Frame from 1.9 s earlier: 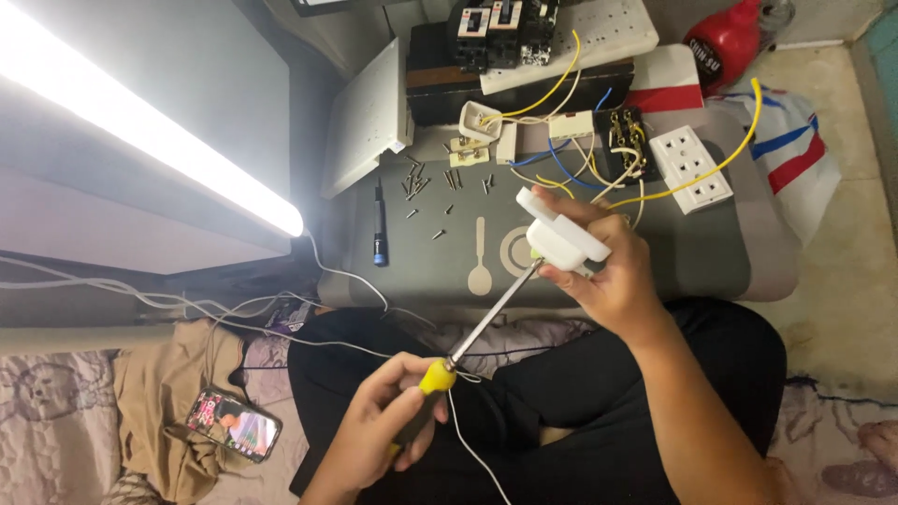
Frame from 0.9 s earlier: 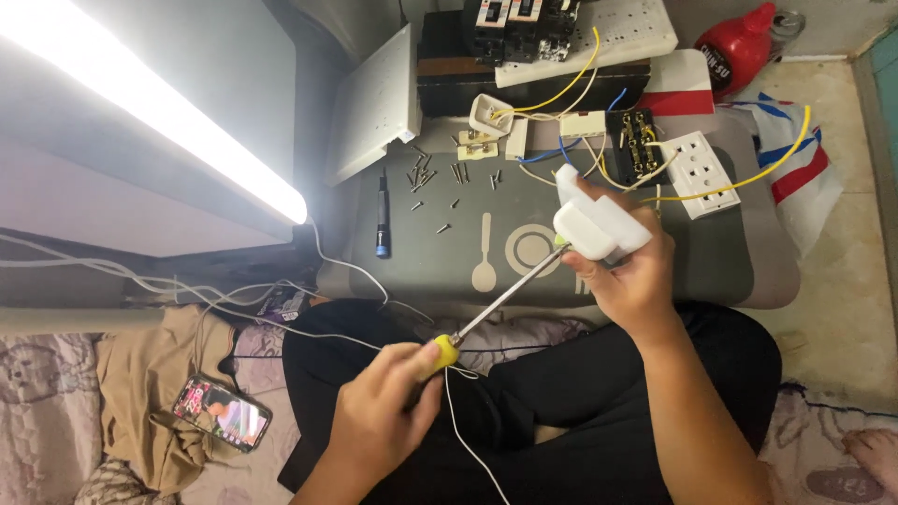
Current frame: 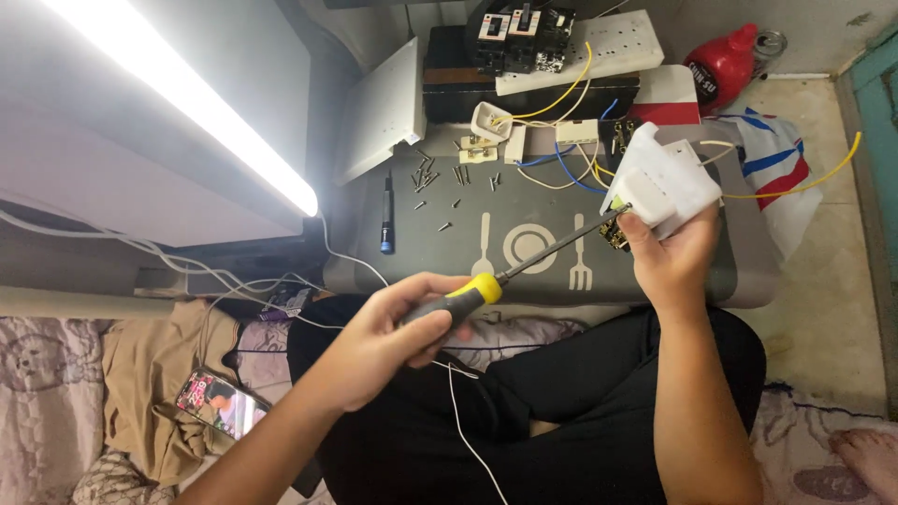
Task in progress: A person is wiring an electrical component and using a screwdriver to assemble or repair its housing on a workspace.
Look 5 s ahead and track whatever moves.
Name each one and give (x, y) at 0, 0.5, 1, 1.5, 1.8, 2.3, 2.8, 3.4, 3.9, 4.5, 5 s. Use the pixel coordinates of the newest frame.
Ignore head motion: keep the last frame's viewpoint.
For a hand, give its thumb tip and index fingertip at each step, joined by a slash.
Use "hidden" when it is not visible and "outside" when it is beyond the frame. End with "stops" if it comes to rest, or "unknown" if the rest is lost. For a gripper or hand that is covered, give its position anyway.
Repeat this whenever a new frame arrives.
yellow and grey screwdriver: (500, 279) (503, 284) (495, 283) (495, 289) (496, 292) (508, 295) (504, 297) (494, 292) (489, 295) (494, 299) (489, 303)
white electrical panel with switch and socket: (662, 185) (660, 184) (650, 190) (648, 193) (646, 193) (655, 190) (648, 188) (642, 193) (637, 193) (635, 194) (626, 198)
left hand: (450, 316)/(476, 291) (454, 326)/(465, 278) (455, 329)/(463, 283) (458, 335)/(459, 289) (466, 338)/(473, 297) (472, 340)/(482, 304) (470, 341)/(477, 308) (444, 330)/(459, 305) (440, 325)/(452, 297) (451, 339)/(464, 314) (460, 345)/(463, 316)
right hand: (628, 213)/(676, 170) (628, 216)/(681, 169) (619, 222)/(664, 177) (618, 227)/(658, 181) (617, 230)/(656, 184) (626, 225)/(667, 174) (620, 228)/(657, 182) (616, 230)/(653, 184) (610, 231)/(647, 186) (611, 233)/(648, 185) (604, 236)/(641, 188)

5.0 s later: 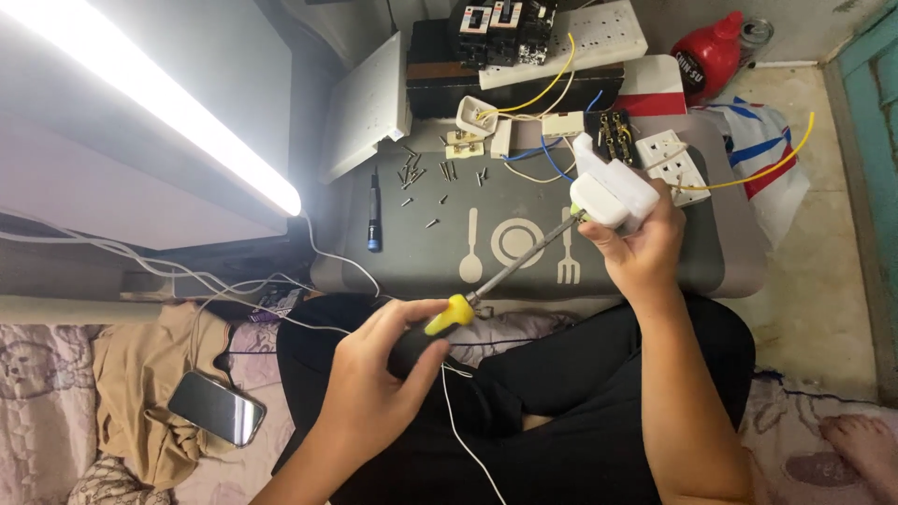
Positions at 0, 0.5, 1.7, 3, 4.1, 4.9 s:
yellow and grey screwdriver: (473, 299) (471, 303) (484, 300) (479, 302) (477, 294) (443, 339)
white electrical panel with switch and socket: (612, 189) (606, 192) (620, 188) (615, 189) (620, 185) (574, 277)
left hand: (444, 342)/(447, 312) (447, 339)/(454, 306) (443, 343)/(460, 299) (440, 343)/(455, 298) (451, 339)/(456, 294) (438, 357)/(443, 325)
right hand: (590, 228)/(627, 179) (587, 231)/(619, 177) (597, 230)/(631, 182) (589, 229)/(626, 176) (595, 224)/(631, 173) (543, 299)/(573, 265)

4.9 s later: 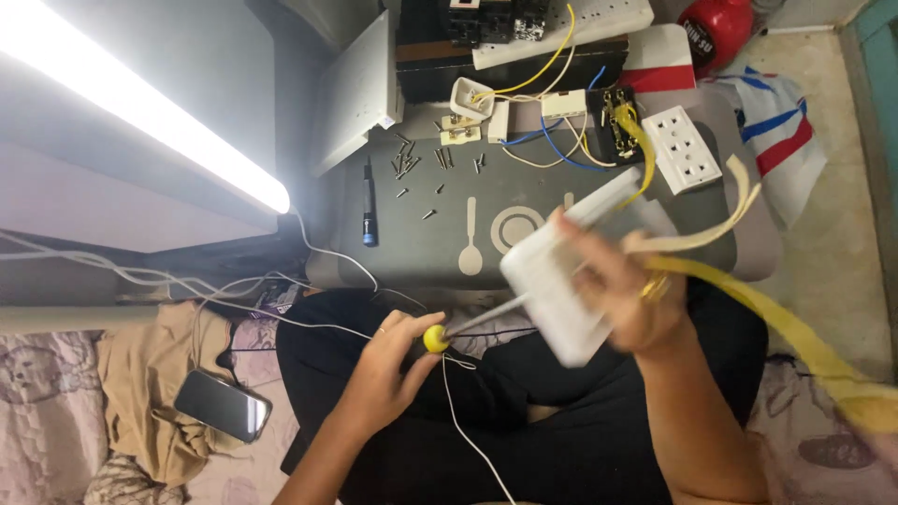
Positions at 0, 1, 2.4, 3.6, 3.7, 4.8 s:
yellow and grey screwdriver: (443, 335) (453, 329) (479, 293) (492, 289) (496, 294) (485, 292)
white electrical panel with switch and socket: (578, 269) (572, 304) (628, 174) (647, 166) stops
left hand: (439, 354)/(443, 320) (459, 336)/(464, 310) (451, 341)/(461, 301) (455, 326)/(477, 296) (460, 347)/(475, 297) (463, 322)/(461, 285)
right hand: (546, 293)/(577, 256) (550, 367)/(514, 355) (601, 215)/(650, 174) (621, 209)/(669, 153) (623, 211)/(669, 156) (613, 212)/(656, 167)

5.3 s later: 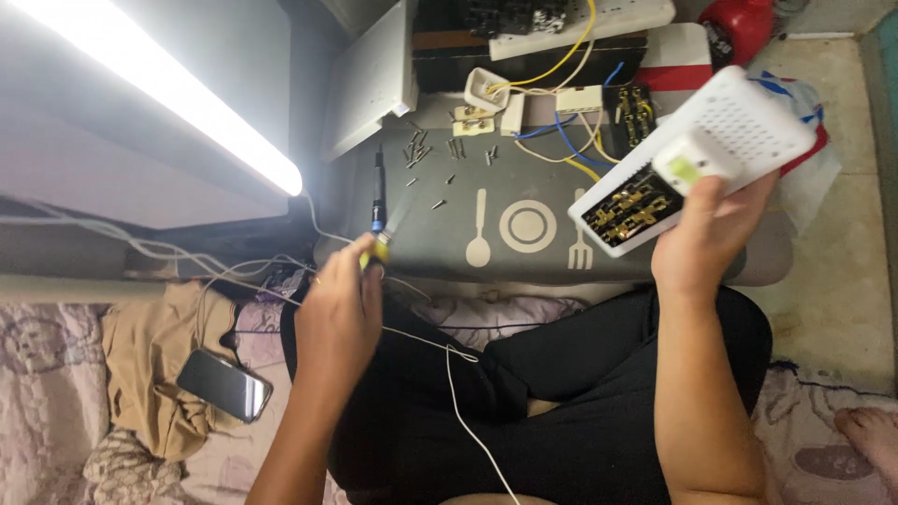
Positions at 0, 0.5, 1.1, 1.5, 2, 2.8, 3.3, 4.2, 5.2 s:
yellow and grey screwdriver: (380, 247) (358, 210) (363, 202) stops
white electrical panel with switch and socket: (690, 163) (604, 203) (590, 219) (587, 220) (585, 213) (596, 200) stops
left hand: (374, 272)/(372, 244) (355, 232)/(344, 204) (401, 228)/(407, 208) (429, 221)/(442, 208) (389, 192)/(399, 179) (440, 158)/(443, 152) (435, 155)/(437, 151) (561, 203)/(569, 202) (581, 203)/(577, 203)
right hand: (712, 179)/(758, 138) (667, 186)/(646, 146) (636, 208)/(630, 160) (644, 206)/(626, 161) (654, 173)/(607, 154) (661, 172)/(610, 139) (647, 182)/(613, 138) (625, 192)/(625, 152) (607, 196)/(632, 149)

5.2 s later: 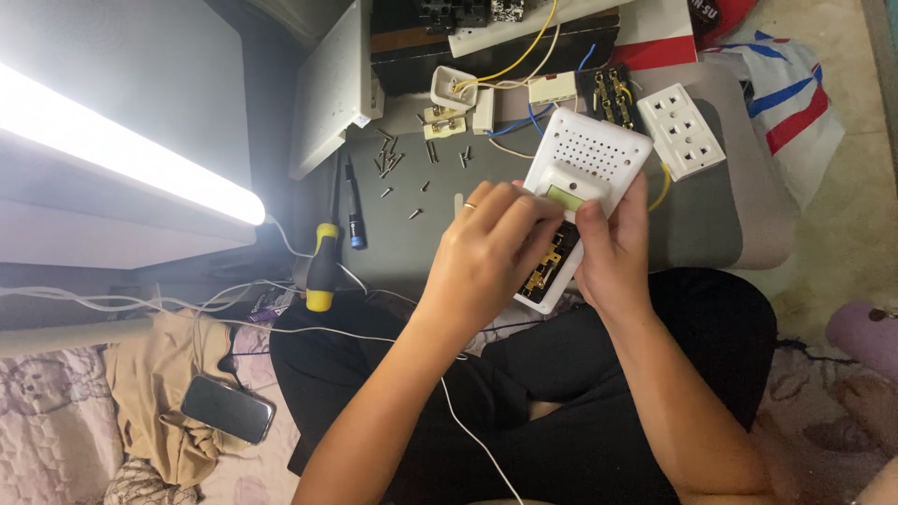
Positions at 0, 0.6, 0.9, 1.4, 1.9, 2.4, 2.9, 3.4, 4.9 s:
small black and blue screwdriver: (354, 203) (354, 203) (354, 203) (354, 203) (354, 203) (357, 192) (475, 273) (510, 264) (507, 278)
left hand: (551, 214)/(546, 215) (559, 219)/(549, 214) (554, 215)/(535, 212) (549, 207)/(529, 182) (535, 209)/(521, 184) (360, 237)/(348, 219) (433, 296)/(457, 278) (466, 292)/(493, 270) (510, 296)/(501, 276)
right hand: (582, 201)/(608, 144) (577, 202)/(592, 158) (575, 203)/(594, 154) (578, 201)/(597, 154) (578, 202)/(602, 156) (576, 194)/(605, 143) (591, 205)/(624, 164) (588, 210)/(624, 171) (572, 242)/(618, 181)

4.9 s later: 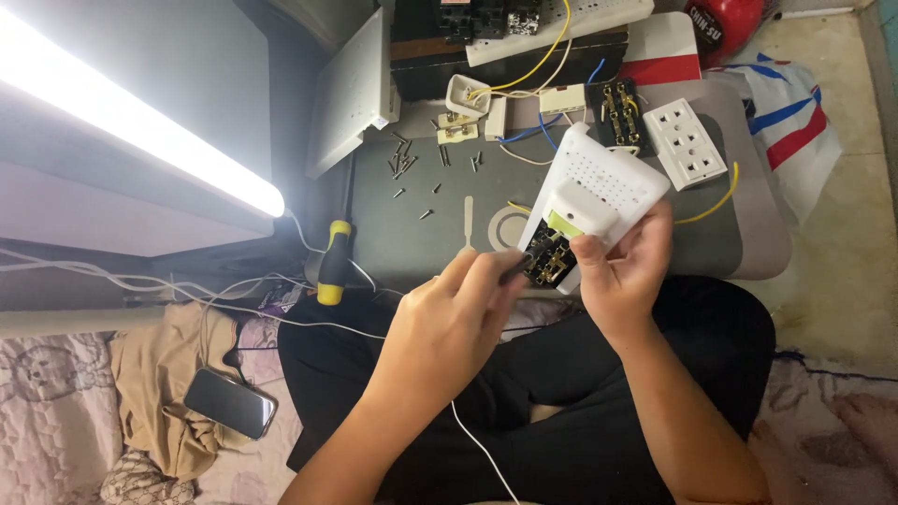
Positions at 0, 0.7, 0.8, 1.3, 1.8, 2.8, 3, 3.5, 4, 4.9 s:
white electrical panel with switch and socket: (586, 208) (567, 217) (561, 222) (542, 237) (545, 232) (556, 216) (544, 224) (556, 227) (545, 232) (519, 219)
small black and blue screwdriver: (519, 267) (380, 199) (377, 196) (376, 211) stops
cream fuse box with blue wire: (561, 98) (561, 98) (561, 98) (561, 98) (561, 98) (561, 98) (561, 98) (578, 91) (547, 69) (442, 159)
small metal screw: hidden (566, 213) (560, 216) (546, 230) (557, 228) hidden hidden hidden hidden hidden
left hand: (521, 286)/(512, 267) (375, 231)/(377, 206) (370, 234)/(372, 207) (461, 227)/(460, 200) (507, 218)/(521, 208) (433, 181)/(440, 170) (467, 145)/(463, 131) (551, 102)/(559, 101) (531, 86)/(521, 65) (453, 167)/(436, 158)
right hand: (581, 238)/(625, 183) (623, 168)/(605, 170) (609, 175)/(600, 178) (579, 185)/(567, 174) (592, 195)/(577, 207) (563, 268)/(565, 176) (556, 271)/(533, 187) (537, 265)/(535, 196) (506, 254)/(537, 187) (474, 219)/(505, 150)

